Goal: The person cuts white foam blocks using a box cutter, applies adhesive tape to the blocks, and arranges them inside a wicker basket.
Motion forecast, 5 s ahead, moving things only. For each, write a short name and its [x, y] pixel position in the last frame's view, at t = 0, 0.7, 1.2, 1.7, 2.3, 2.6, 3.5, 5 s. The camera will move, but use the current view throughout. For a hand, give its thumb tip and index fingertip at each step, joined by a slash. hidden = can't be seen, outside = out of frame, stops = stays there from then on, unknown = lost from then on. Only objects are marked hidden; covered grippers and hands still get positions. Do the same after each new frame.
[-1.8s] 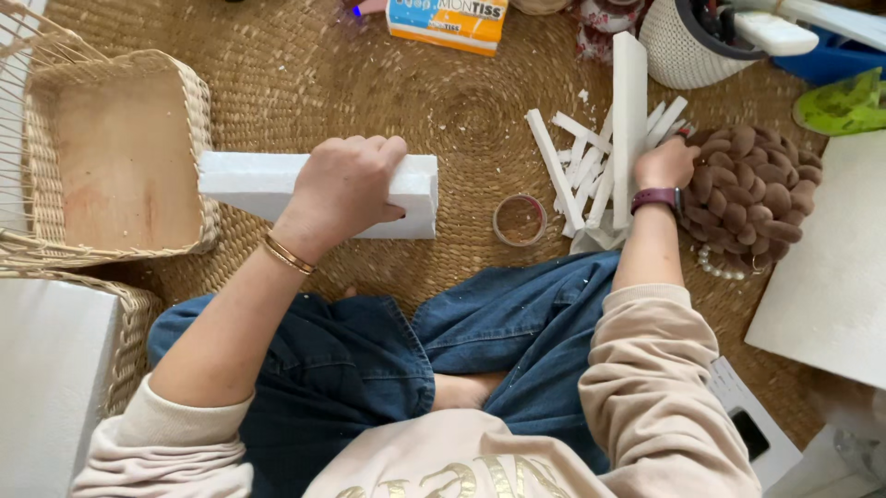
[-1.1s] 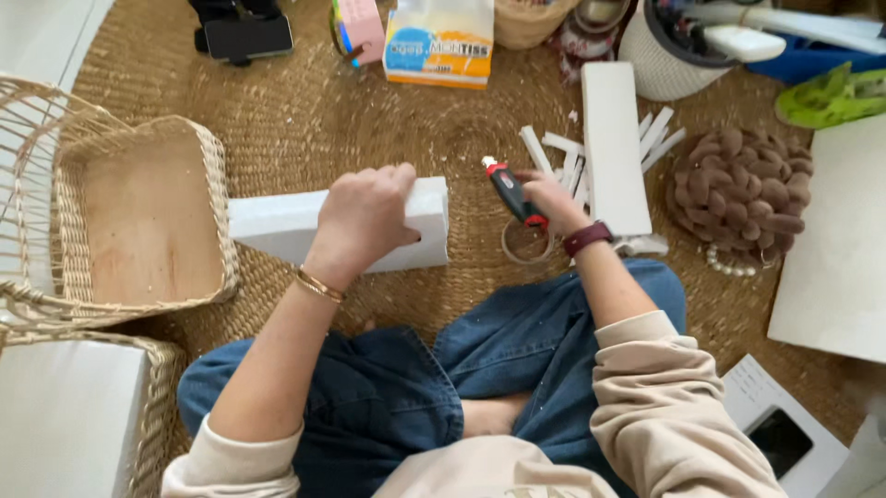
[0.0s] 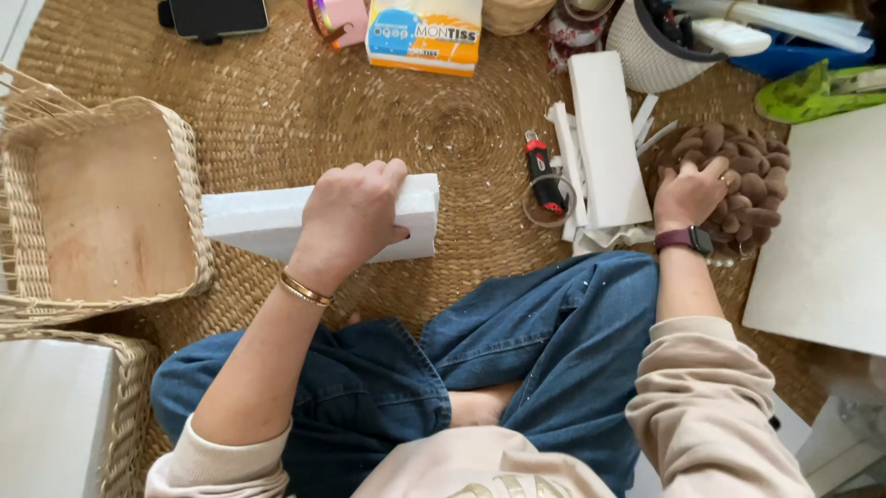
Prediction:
white rectangular foam block: [323, 220] [320, 220] [317, 217] [321, 217] [320, 219] [322, 224] [422, 210] [392, 234]
red and black box cutter: [543, 174] [543, 174] [543, 174] [543, 174] [585, 152] [598, 161] [503, 180] [466, 188]
brown chunky knit bag: [728, 185] [724, 181] [822, 235] [832, 344] [808, 322] stops
long white foam slab: [608, 138] [608, 138] [608, 138] [608, 138] [643, 122] [657, 118] stops
pile of thin foam strips: [573, 166] [573, 166] [573, 166] [573, 166] [635, 176] [657, 173] [639, 161] [639, 161]
crumpled white tape backing: [613, 238] [613, 238] [613, 238] [613, 238] [680, 252] stops
left hand: [402, 242]/[390, 199] [403, 246]/[389, 208] [402, 239]/[386, 204] [405, 244]/[389, 197] [407, 239]/[388, 194] [404, 240]/[390, 194] [449, 186]/[434, 144] [438, 206]/[407, 181]
right hand: [672, 172]/[691, 173] [730, 183]/[740, 159] [817, 273]/[826, 279] [721, 277]/[772, 268] [553, 199]/[559, 172] [601, 171]/[610, 166] [482, 220]/[506, 191] [460, 207]/[466, 182]

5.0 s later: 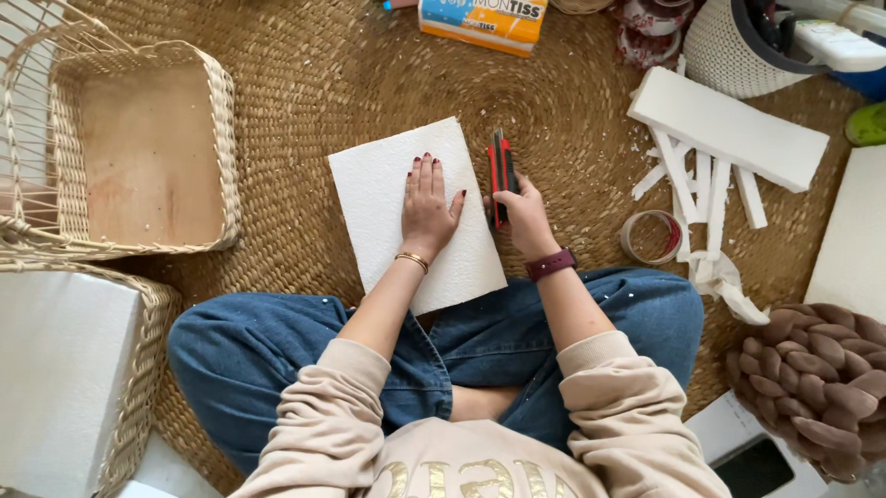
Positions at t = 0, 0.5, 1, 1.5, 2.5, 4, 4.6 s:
red and black box cutter: [501, 177] [519, 173] stops
white remote control: [836, 46] [836, 46] [827, 32] [834, 93] [596, 258] [827, 122] [821, 53]
right hand: [491, 196]/[502, 171] [643, 100]/[661, 72] [820, 47]/[853, 48] [681, 155]/[788, 115] [552, 292]/[702, 160] [795, 168]/[790, 134] [868, 35]/[882, 42]

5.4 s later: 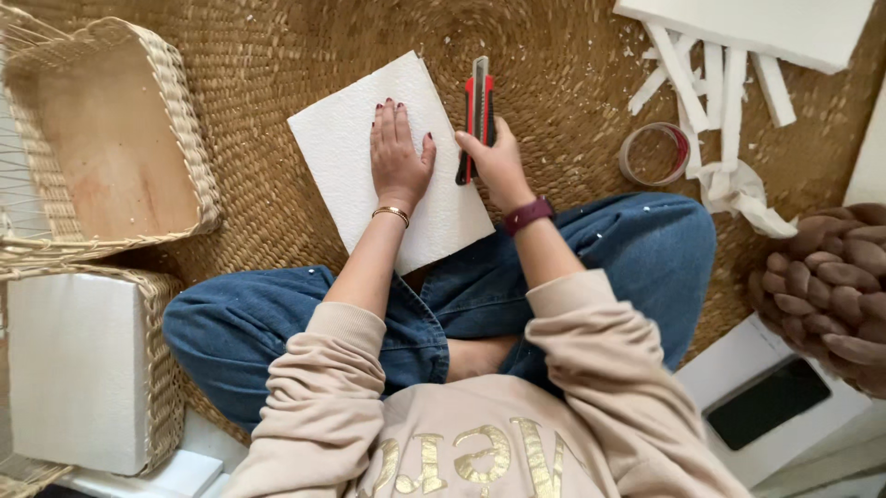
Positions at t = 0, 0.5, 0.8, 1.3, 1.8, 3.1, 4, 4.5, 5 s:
white rectangular foam block: [390, 166] [390, 166] [390, 166] [390, 166] [390, 166] [345, 123] [340, 120] stops
red and black box cutter: [476, 120] [405, 151] [393, 141] [412, 146] [457, 133] [444, 96] [411, 70] [402, 53] [398, 44]
left hand: [434, 138]/[405, 104] [411, 122]/[407, 104] [375, 111]/[383, 102] [401, 124]/[413, 115] [414, 149]/[408, 127] [409, 153]/[381, 102] [406, 144]/[389, 111] [427, 202]/[392, 122] [429, 218]/[391, 126]
right hand: [461, 138]/[475, 128] [405, 173]/[412, 127] [405, 187]/[411, 137] [415, 143]/[420, 158] [460, 138]/[469, 143] [440, 105]/[449, 91] [408, 91]/[423, 69] [413, 94]/[416, 63] [414, 75]/[409, 67]

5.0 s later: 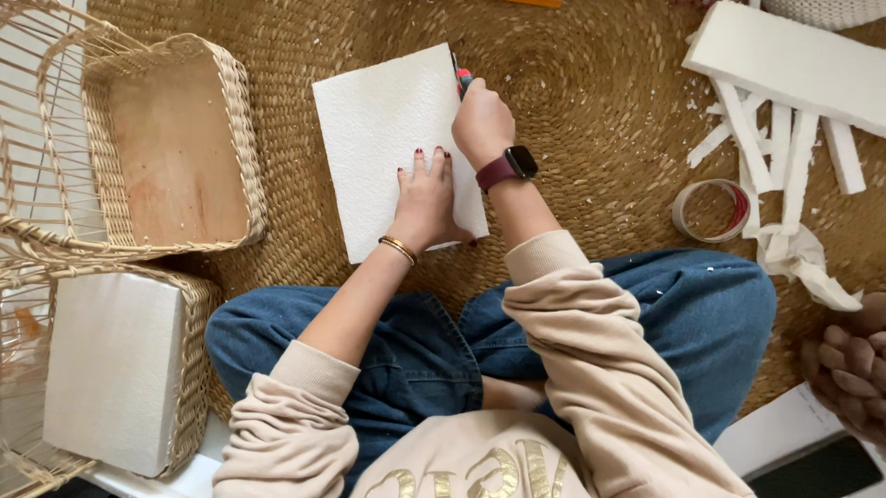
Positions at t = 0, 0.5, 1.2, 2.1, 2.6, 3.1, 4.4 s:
red and black box cutter: [465, 86] [469, 93] [471, 102] [479, 133] [485, 156] [489, 168] [499, 211]
right hand: [477, 116]/[473, 108] [479, 122]/[478, 113] [479, 133]/[481, 123] [482, 157]/[493, 153] [490, 186]/[500, 176] [490, 195]/[502, 189] [500, 238]/[511, 232]

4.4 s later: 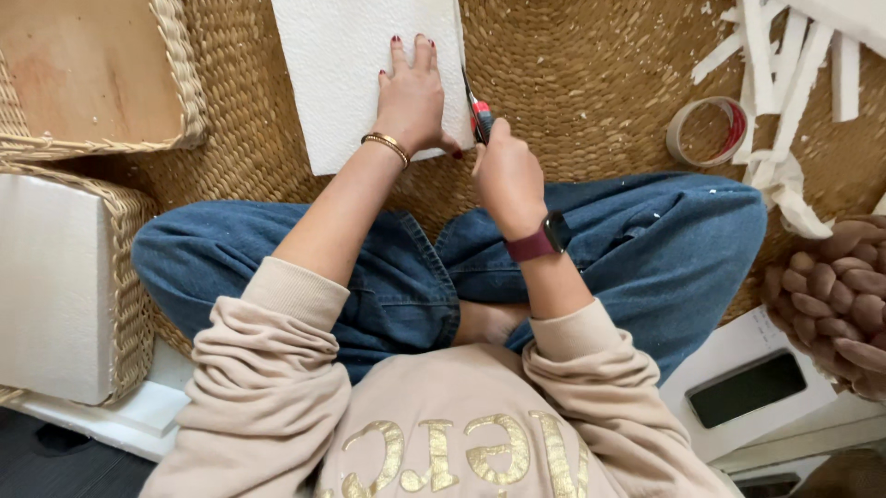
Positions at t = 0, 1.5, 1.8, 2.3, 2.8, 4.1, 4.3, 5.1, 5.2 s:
red and black box cutter: [483, 125] [486, 144] [484, 156] [481, 148] [486, 144] [487, 155] [491, 171] [587, 128] [624, 64]
right hand: [483, 156]/[496, 150] [478, 184]/[503, 149] [483, 207]/[498, 162] [483, 199]/[496, 151] [490, 193]/[500, 147] [492, 197]/[498, 159] [497, 209]/[496, 189] [571, 154]/[587, 143] [610, 92]/[606, 87]

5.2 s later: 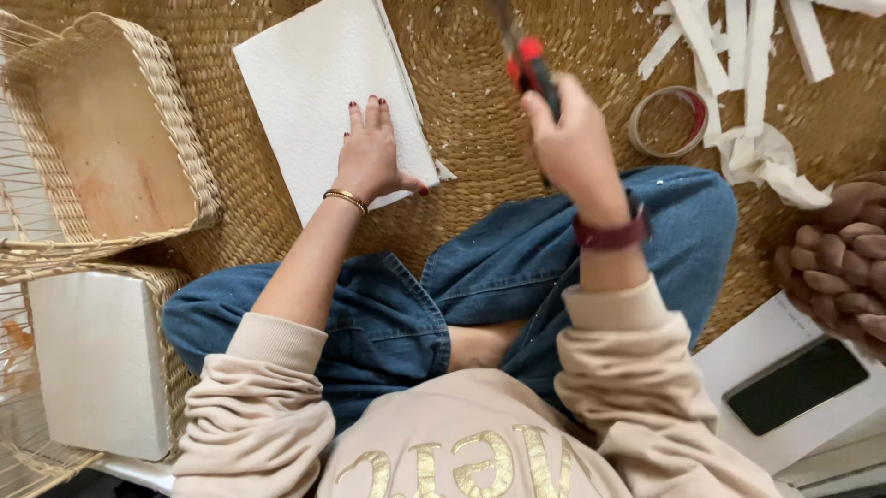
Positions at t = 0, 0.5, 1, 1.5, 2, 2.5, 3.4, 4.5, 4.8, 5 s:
red and black box cutter: [534, 83] [527, 101] [549, 85] [559, 76] stops
thin white foam sliver: [407, 86] [407, 86] [407, 86] [407, 86] [385, 42] outside outside stops
right hand: [531, 110]/[530, 106] [524, 82]/[526, 107] [545, 114]/[549, 87] [470, 104]/[474, 86] [411, 98]/[421, 103] [687, 19]/[672, 26] [443, 144]/[441, 139] [429, 151]/[430, 148] [440, 141]/[442, 140] [434, 149]/[440, 146]

